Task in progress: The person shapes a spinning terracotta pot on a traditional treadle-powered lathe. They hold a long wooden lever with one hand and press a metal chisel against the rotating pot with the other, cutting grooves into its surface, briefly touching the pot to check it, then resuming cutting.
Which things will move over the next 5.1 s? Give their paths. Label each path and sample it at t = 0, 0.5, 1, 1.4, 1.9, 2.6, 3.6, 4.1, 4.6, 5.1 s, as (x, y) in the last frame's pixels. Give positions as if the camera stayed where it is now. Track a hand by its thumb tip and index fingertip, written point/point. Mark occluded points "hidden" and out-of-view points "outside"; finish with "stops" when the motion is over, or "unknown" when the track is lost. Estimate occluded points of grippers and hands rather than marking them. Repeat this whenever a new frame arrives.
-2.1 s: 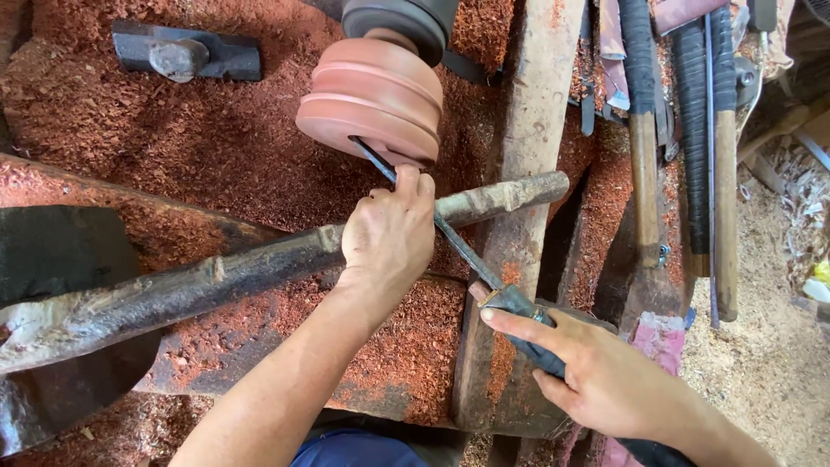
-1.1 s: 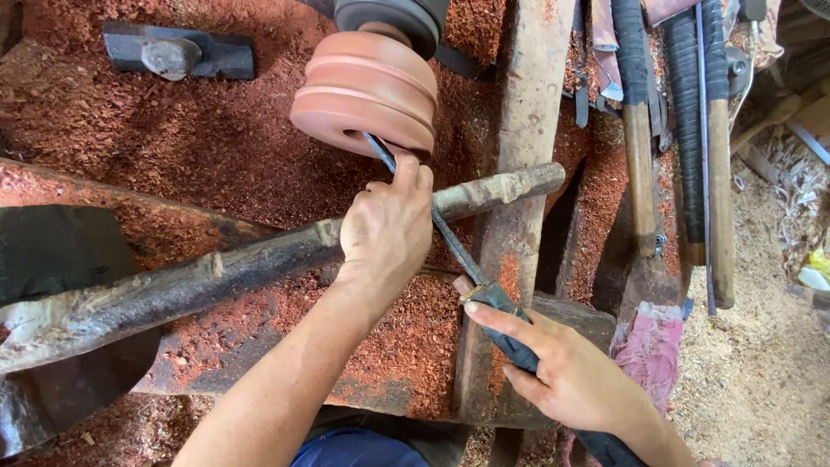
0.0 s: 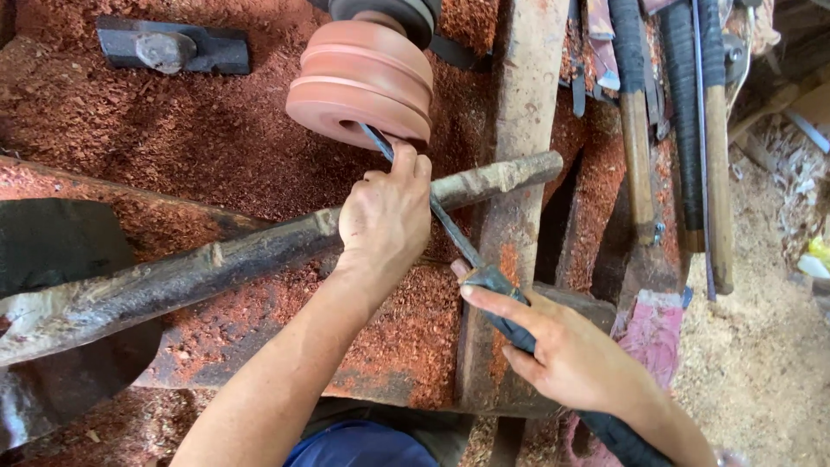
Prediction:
long metal chisel with black-wrapped handle: (481, 271) (522, 355) (548, 407) (562, 436) (556, 442) (527, 412) (517, 340) (485, 301) stops
left hand: (405, 195)/(401, 171) (379, 216)/(370, 165) (388, 149)/(381, 91) (398, 163)/(380, 92) (372, 155)/(367, 88) (387, 279)/(400, 255) (399, 225)/(405, 196) (407, 232)/(396, 171) (402, 226)/(391, 175) (403, 225)/(393, 175)

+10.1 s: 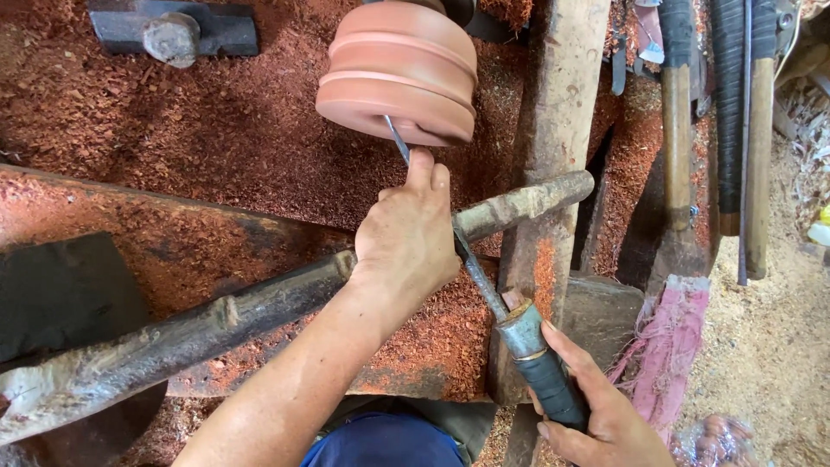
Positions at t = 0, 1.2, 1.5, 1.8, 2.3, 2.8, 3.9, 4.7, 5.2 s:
long metal chisel with black-wrapped handle: (512, 317) (518, 313) (519, 313) (518, 312) (539, 348) (496, 414) (466, 357) (471, 352) (470, 348)
long notched tool-rest lever: (281, 296) (284, 292) (285, 293) (284, 293) (287, 285) (300, 290) (253, 288) stops
left hand: (435, 246)/(421, 182) (438, 250)/(417, 187) (436, 250)/(417, 189) (433, 248)/(419, 187) (424, 243)/(445, 195) (360, 124)/(345, 55) (406, 264)/(398, 214) (407, 265)/(391, 211) (406, 260)/(387, 211)
right hand: (545, 432)/(544, 326) (560, 426)/(549, 322) (560, 421)/(549, 316) (561, 419)/(547, 315) (571, 434)/(573, 350) outside/(538, 423) outside/(498, 380) outside/(501, 383) outside/(502, 376)

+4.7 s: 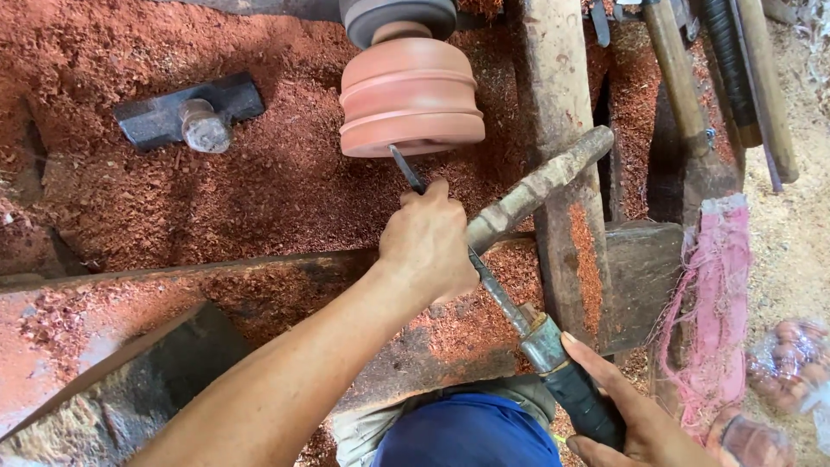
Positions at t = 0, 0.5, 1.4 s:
long metal chisel with black-wrapped handle: (533, 331) (531, 328) (597, 319)
long notched tool-rest lever: (335, 324) (334, 329) (359, 320)
left hand: (454, 272)/(425, 228) (451, 267)/(420, 230) (496, 324)/(489, 306)
right hand: (581, 441)/(569, 351) (580, 432)/(567, 344) (606, 323)/(601, 295)

